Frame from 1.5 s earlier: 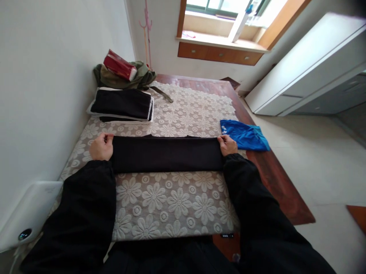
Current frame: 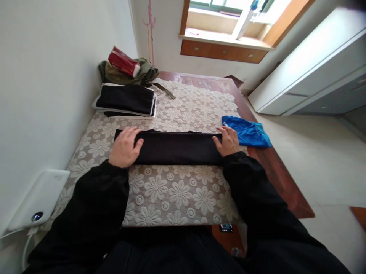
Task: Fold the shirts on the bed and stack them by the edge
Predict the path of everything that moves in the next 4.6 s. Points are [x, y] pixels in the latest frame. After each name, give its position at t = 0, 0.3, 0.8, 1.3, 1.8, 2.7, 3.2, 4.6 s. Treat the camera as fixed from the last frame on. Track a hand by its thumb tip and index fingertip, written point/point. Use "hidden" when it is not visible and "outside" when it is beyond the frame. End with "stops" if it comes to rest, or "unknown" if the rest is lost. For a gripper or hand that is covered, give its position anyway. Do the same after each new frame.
left hand: [142, 139]/[141, 131] [169, 149]/[168, 136] [171, 147]/[171, 134] [166, 147]/[165, 134] [142, 145]/[138, 132] [138, 143]/[135, 131] [138, 143]/[135, 131] [133, 138]/[129, 130]
right hand: [211, 137]/[213, 131] [179, 149]/[177, 136] [174, 148]/[174, 134] [181, 148]/[178, 137] [204, 145]/[205, 134] [207, 146]/[207, 135] [207, 145]/[207, 135] [207, 139]/[206, 132]

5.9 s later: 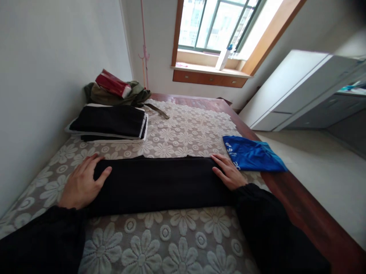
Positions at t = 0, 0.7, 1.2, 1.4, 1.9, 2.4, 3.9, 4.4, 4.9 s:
left hand: [108, 166]/[105, 158] [109, 168]/[105, 157] [109, 167]/[105, 157] [109, 167]/[105, 157] [109, 167]/[105, 157] [109, 168]/[105, 157] [101, 175]/[87, 167] [96, 175]/[83, 163] unknown

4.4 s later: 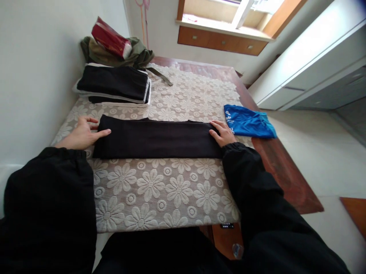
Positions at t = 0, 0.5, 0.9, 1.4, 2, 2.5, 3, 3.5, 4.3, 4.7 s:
black shirt: [160, 139] [162, 140] [149, 132] [192, 138] [184, 141] [185, 140] [188, 139] [189, 137] [273, 84] [255, 115]
right hand: [209, 130]/[208, 122] [210, 130]/[207, 122] [213, 125]/[206, 121] [223, 122]/[206, 120] [207, 141]/[212, 128] [205, 143]/[213, 141] [208, 139]/[218, 130] [209, 137]/[210, 116] [315, 63]/[299, 48] [281, 104]/[274, 91]

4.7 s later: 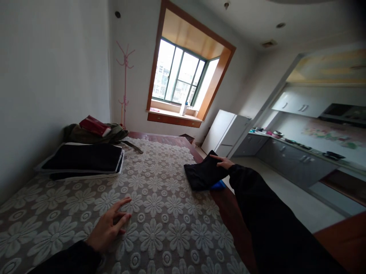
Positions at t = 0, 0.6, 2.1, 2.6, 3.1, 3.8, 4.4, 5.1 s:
black shirt with white trim: [83, 158] [83, 158] [83, 158] [83, 158] [87, 156] [135, 207] [127, 205] [132, 198]
left hand: [130, 212]/[131, 200] [132, 212]/[134, 205] [134, 216]/[133, 208] [132, 217]/[134, 209] [109, 172]/[113, 162] [147, 215]/[144, 202] [85, 209]/[90, 199] [104, 206]/[101, 193]
right hand: [214, 166]/[209, 156] [216, 175]/[213, 165] [186, 180]/[187, 170] [160, 181]/[160, 174] [156, 187]/[153, 182] [163, 174]/[157, 172] [100, 258]/[104, 226] [145, 179]/[146, 177]

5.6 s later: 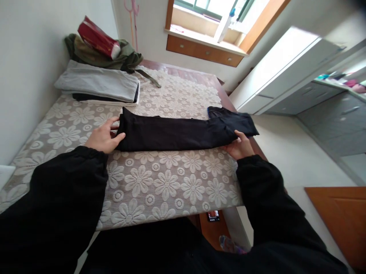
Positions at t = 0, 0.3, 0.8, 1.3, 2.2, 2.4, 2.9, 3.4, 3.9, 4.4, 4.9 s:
black shirt with white trim: [176, 133] [178, 133] [174, 132] [156, 113] [155, 126] [155, 126] [155, 124] [153, 125] [152, 122] [154, 150] [156, 149]
left hand: [125, 136]/[122, 120] [128, 137]/[121, 128] [132, 130]/[116, 117] [99, 107]/[95, 95] [149, 123]/[145, 111] [148, 123]/[145, 112] [127, 117]/[124, 107] [112, 108]/[108, 106] [87, 101]/[91, 100] [77, 167]/[86, 164] [132, 126]/[131, 115]
right hand: [232, 131]/[226, 136] [218, 130]/[221, 129] [217, 131]/[224, 121] [211, 121]/[211, 109] [166, 127]/[166, 114] [166, 127]/[166, 115] [185, 121]/[186, 112] [192, 115]/[192, 114] [209, 114]/[210, 113] [221, 155]/[217, 153] [180, 130]/[178, 119]

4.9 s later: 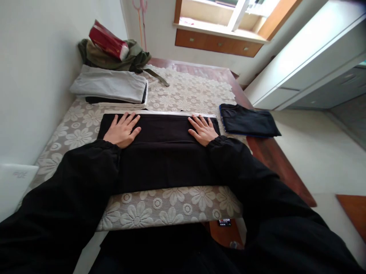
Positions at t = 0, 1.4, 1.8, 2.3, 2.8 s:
left hand: [139, 127]/[139, 116] [108, 115]/[110, 107] [106, 115]/[100, 105] [102, 113]/[100, 107] [102, 120]/[100, 116]
right hand: [188, 130]/[187, 119] [214, 122]/[212, 114] [212, 119]/[219, 110] [216, 120]/[219, 118] [216, 121]/[219, 120]

